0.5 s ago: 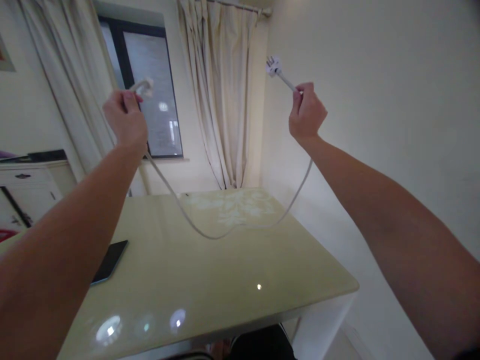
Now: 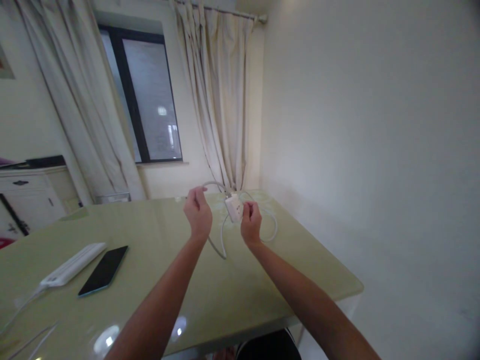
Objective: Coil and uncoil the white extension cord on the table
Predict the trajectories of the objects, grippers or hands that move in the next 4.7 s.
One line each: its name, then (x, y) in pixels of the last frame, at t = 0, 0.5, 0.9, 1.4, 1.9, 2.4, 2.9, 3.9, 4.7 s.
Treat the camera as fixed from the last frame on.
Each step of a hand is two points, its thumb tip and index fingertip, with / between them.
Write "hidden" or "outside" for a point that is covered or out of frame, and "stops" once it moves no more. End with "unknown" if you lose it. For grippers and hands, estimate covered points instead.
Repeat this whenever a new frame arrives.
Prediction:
white extension cord: (227, 216) (240, 207) (234, 202) (233, 199) (235, 198) (233, 197) (236, 198) (230, 201) (230, 201)
left hand: (198, 188)/(206, 189) (221, 202)/(225, 201) (243, 247)/(242, 257) (221, 254)/(213, 263) (244, 259)/(245, 245) (234, 246)/(230, 232) (234, 245)/(229, 242) (225, 236)/(221, 233) (211, 230)/(211, 229)
right hand: (247, 201)/(244, 204) (233, 228)/(230, 226) (257, 215)/(240, 215) (253, 215)/(243, 216) (237, 225)/(234, 232) (221, 231)/(223, 236) (233, 228)/(231, 231) (229, 236)/(226, 219) (230, 237)/(224, 239)

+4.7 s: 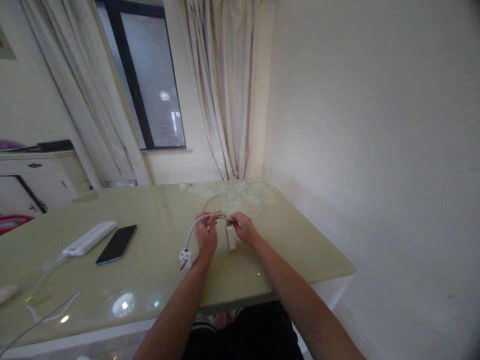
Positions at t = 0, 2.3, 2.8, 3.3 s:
white extension cord: (233, 188) (241, 217) (245, 232) (232, 161)
left hand: (214, 214)/(213, 213) (110, 198)/(117, 205) (138, 182)/(136, 192) unknown
right hand: (232, 221)/(226, 223) (323, 199)/(321, 210) (307, 178)/(310, 182) (270, 126)/(267, 120)

